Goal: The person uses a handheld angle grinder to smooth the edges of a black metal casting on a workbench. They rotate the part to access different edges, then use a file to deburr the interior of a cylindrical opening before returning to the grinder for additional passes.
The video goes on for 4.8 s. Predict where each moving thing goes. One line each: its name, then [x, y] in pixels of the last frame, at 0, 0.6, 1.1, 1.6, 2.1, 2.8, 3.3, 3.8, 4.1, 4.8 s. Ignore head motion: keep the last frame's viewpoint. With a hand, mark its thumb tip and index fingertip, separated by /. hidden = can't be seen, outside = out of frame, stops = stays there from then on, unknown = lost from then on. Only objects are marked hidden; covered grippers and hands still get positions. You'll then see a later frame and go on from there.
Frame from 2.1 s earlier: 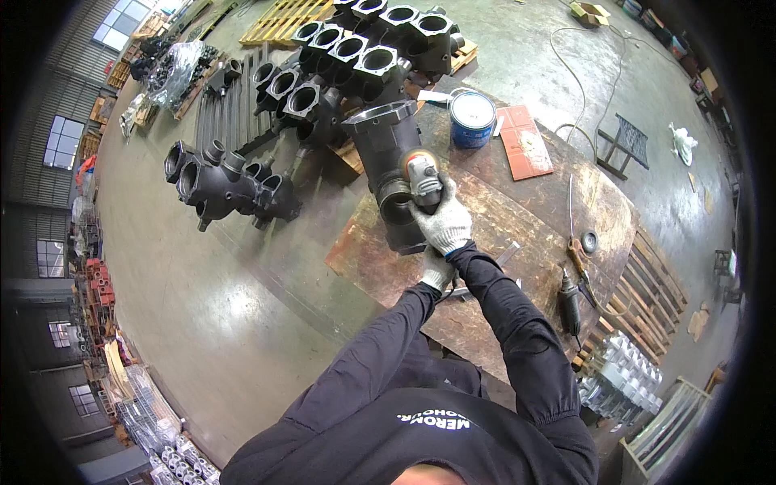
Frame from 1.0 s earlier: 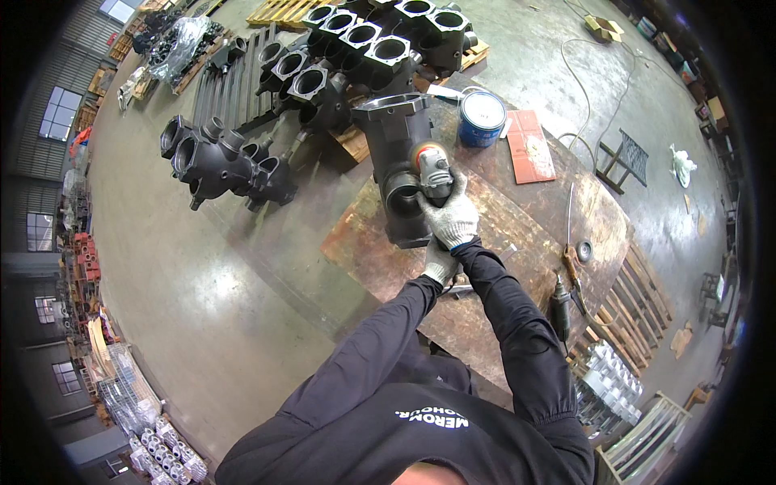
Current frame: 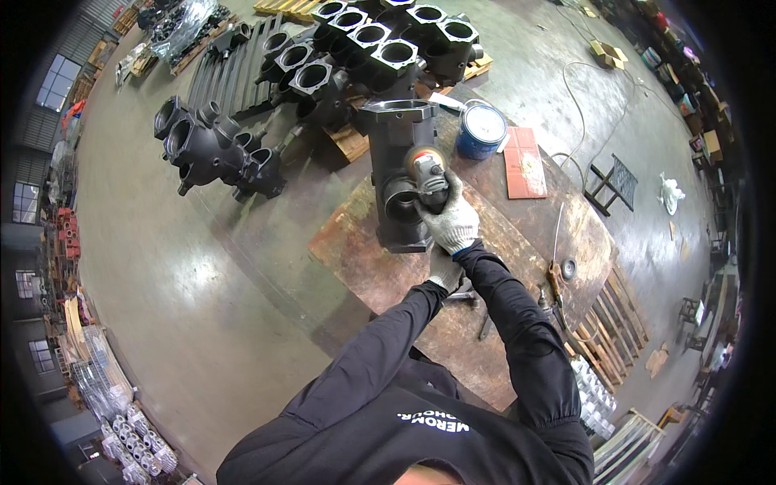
angle grinder with red wire cup brush: [434, 194] [434, 196] [435, 191] [439, 191] [437, 191] [437, 186] [436, 185] [434, 186] [461, 210] [451, 287]
left hand: [460, 243]/[455, 229] [470, 248]/[460, 230] [470, 243]/[463, 230] [478, 243]/[469, 229] [484, 244]/[476, 229] [485, 234]/[474, 219] [487, 229]/[477, 218] [487, 233]/[476, 216] [493, 264]/[485, 247] [430, 335]/[426, 312]
right hand: [419, 205]/[449, 172] [418, 209]/[449, 174] [418, 204]/[447, 168] [422, 207]/[450, 168] [422, 209]/[446, 168] [421, 205]/[443, 164] [421, 202]/[439, 160] [420, 204]/[439, 161] [440, 224]/[472, 188] [437, 288]/[475, 283]

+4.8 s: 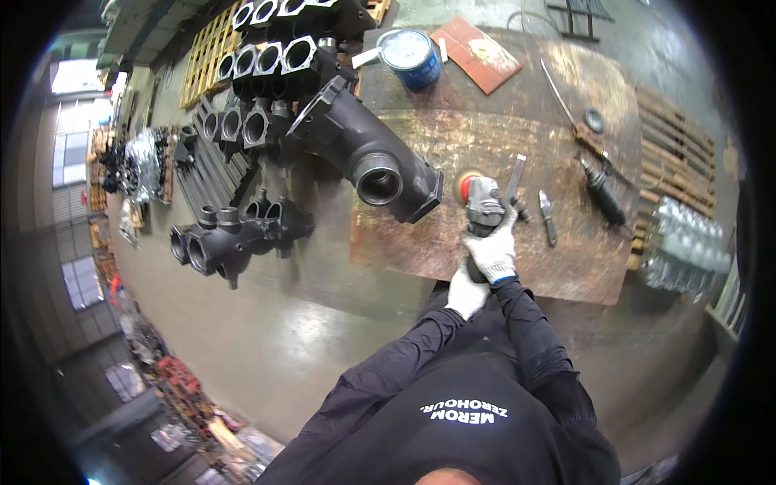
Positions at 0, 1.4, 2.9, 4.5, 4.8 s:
angle grinder with red wire cup brush: [483, 221] [529, 258] [503, 283] [543, 326] [569, 335]
black metal pipe casting with side port: [367, 148] [370, 152] [354, 143] [363, 150] [384, 172]
left hand: [492, 277]/[478, 257] [402, 224]/[401, 214] [304, 155]/[290, 143] [312, 92]/[300, 97] [434, 316]/[442, 298]
right hand: [466, 233]/[502, 203] [514, 259]/[546, 241] [496, 265]/[529, 258] [545, 310]/[567, 307] [578, 316]/[596, 316]

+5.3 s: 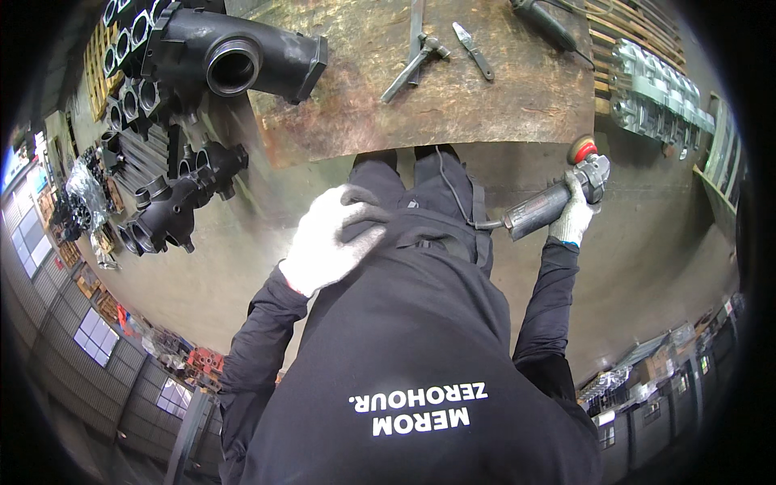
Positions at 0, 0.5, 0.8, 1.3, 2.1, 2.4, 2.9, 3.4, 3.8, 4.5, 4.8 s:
angle grinder with red wire cup brush: [559, 198] [563, 208] [556, 206] [553, 201] [539, 198] [534, 206] [531, 208] [532, 204] [529, 200] stops
left hand: [379, 238]/[382, 219] [358, 247]/[360, 223] [347, 224]/[348, 202] [374, 205]/[371, 200] [376, 186]/[370, 181] [414, 216]/[408, 208] [407, 205]/[400, 202] [412, 202]/[408, 197] [384, 219]/[388, 207] [362, 189]/[357, 183] [344, 196]/[338, 167]
right hand: [565, 175]/[587, 177] [571, 184]/[589, 189] [567, 185]/[585, 193] [560, 178]/[579, 178] [542, 175]/[564, 173] [537, 183]/[559, 181] [532, 186]/[555, 184] [530, 183]/[557, 182] [530, 178]/[554, 178] stops

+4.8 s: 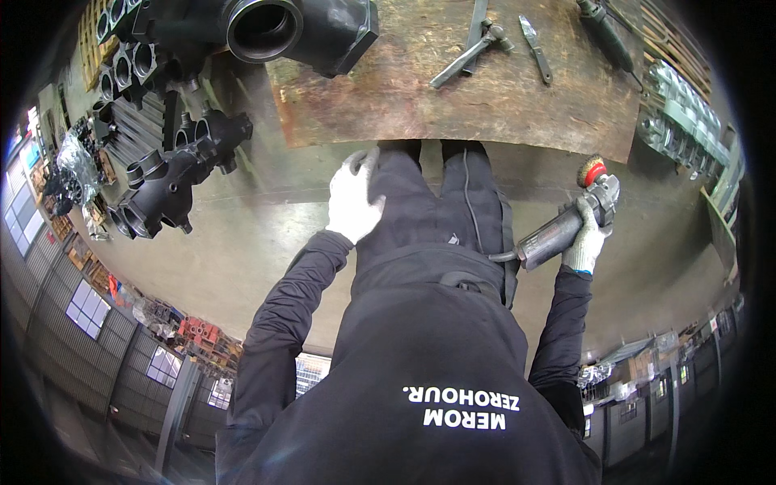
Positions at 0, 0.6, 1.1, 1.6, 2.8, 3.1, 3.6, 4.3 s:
angle grinder with red wire cup brush: [570, 221] [570, 219] [568, 219] [569, 216] [565, 224] [565, 224] [558, 217] [540, 195]
left hand: [379, 194]/[376, 160] [405, 240]/[406, 235] [413, 246]/[409, 239] [367, 180]/[365, 173] [450, 237]/[452, 199] [460, 284]/[481, 227] [393, 160]/[380, 164] [219, 90]/[209, 85]
right hand: [579, 200]/[596, 199] [578, 198]/[598, 196] [577, 198]/[596, 197] [575, 196]/[597, 198] [575, 205]/[597, 208] [575, 205]/[593, 206] [570, 194]/[580, 195] [545, 174]/[572, 185]

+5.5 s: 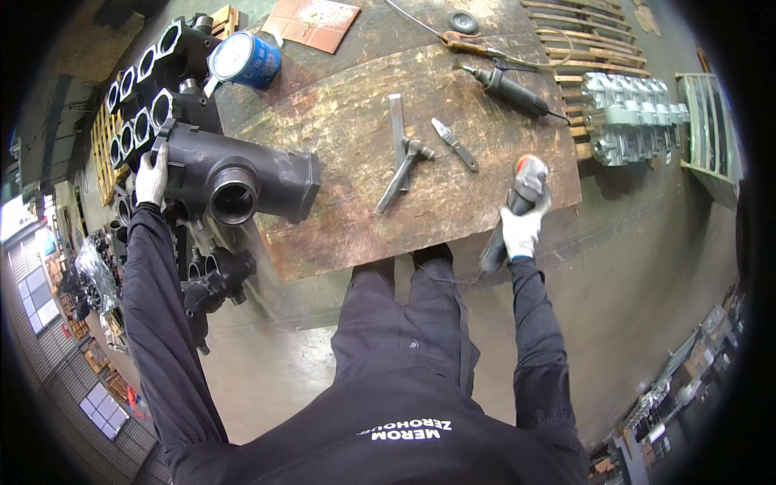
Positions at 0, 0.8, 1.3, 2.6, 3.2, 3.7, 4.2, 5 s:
angle grinder with red wire cup brush: [519, 206] [488, 150] stops
dark straight die grinder: [514, 92] [514, 92] [544, 100] [265, 211] [264, 193] [263, 203] [256, 193] [272, 214]
left hand: [163, 145]/[151, 152] [168, 183]/[139, 176] [179, 154]/[150, 148] [270, 174]/[299, 163] [266, 156]/[293, 141] [264, 161]/[292, 142] [250, 164]/[275, 147] [279, 164]/[300, 149]
right hand: [502, 208]/[543, 190] [506, 130]/[507, 105] [555, 131]/[558, 109] [268, 242]/[275, 188] [256, 236]/[260, 184] [257, 252]/[256, 194] [257, 229]/[256, 178] [269, 271]/[258, 207]

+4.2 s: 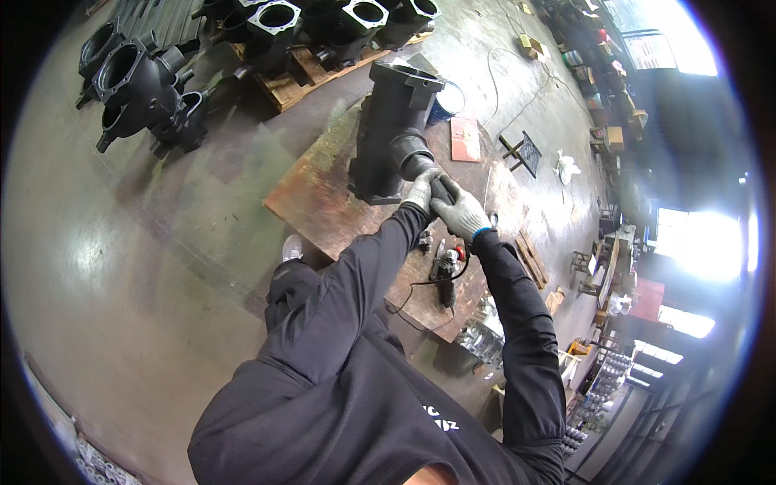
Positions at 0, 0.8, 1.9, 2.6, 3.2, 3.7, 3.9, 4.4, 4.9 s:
dark straight die grinder: [438, 186] [454, 212] [440, 191] [440, 193] [446, 204] [445, 202] [435, 189] [440, 200] [446, 211]
left hand: [436, 167]/[442, 176] [455, 194]/[459, 200] [441, 174]/[448, 187] [443, 175]/[447, 185] [446, 185]/[447, 191] [445, 186]/[446, 194] [435, 171]/[437, 180] [440, 182]/[438, 189] [450, 193]/[445, 198]
right hand: [434, 202]/[443, 181] [456, 236]/[466, 207] [441, 212]/[446, 189] [443, 213]/[446, 190] [449, 225]/[452, 202] [448, 225]/[452, 200] [437, 208]/[442, 187] [442, 220]/[448, 195] [448, 234]/[456, 207]

